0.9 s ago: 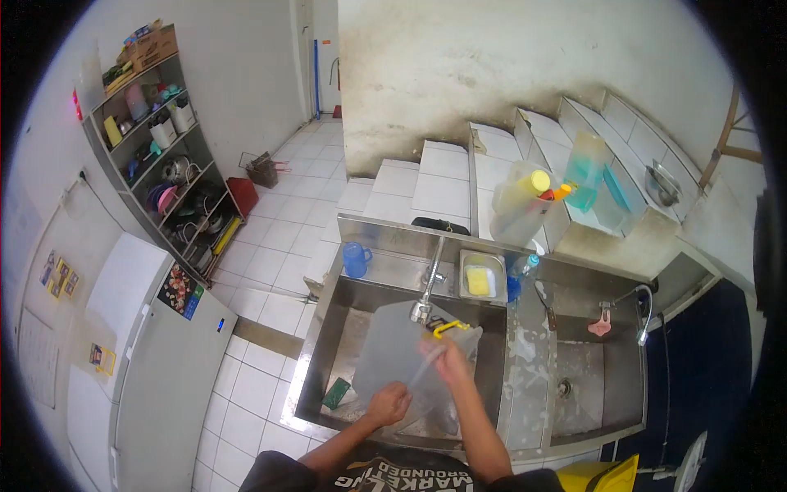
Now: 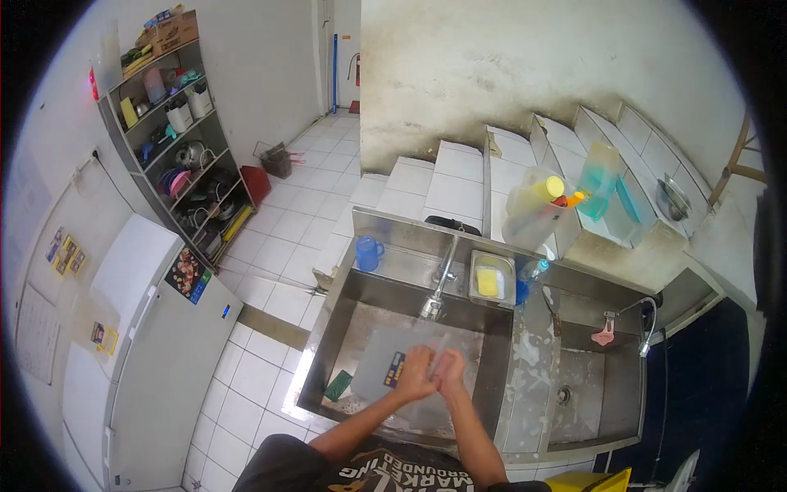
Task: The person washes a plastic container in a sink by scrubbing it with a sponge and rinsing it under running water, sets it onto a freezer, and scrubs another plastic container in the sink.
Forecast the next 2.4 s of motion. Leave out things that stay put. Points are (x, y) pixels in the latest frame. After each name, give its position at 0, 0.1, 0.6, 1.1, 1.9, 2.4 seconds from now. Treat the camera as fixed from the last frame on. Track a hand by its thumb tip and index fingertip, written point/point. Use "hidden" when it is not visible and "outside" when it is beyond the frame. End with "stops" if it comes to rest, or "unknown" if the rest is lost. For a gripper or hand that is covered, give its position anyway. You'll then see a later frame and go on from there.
large clear plastic container with yellow latches: (412, 373) (411, 376) (431, 379) (444, 374) (448, 381) (462, 386)
left hand: (435, 372)/(431, 355) (436, 380)/(435, 361) (412, 339)/(410, 332) (375, 344)/(369, 345) (374, 350)/(377, 344) (384, 380)/(384, 373)
right hand: (446, 353)/(433, 352) (445, 343)/(433, 347) (497, 362)/(476, 370) (528, 381)/(509, 383) (526, 394)/(520, 398) (542, 375)/(536, 380)

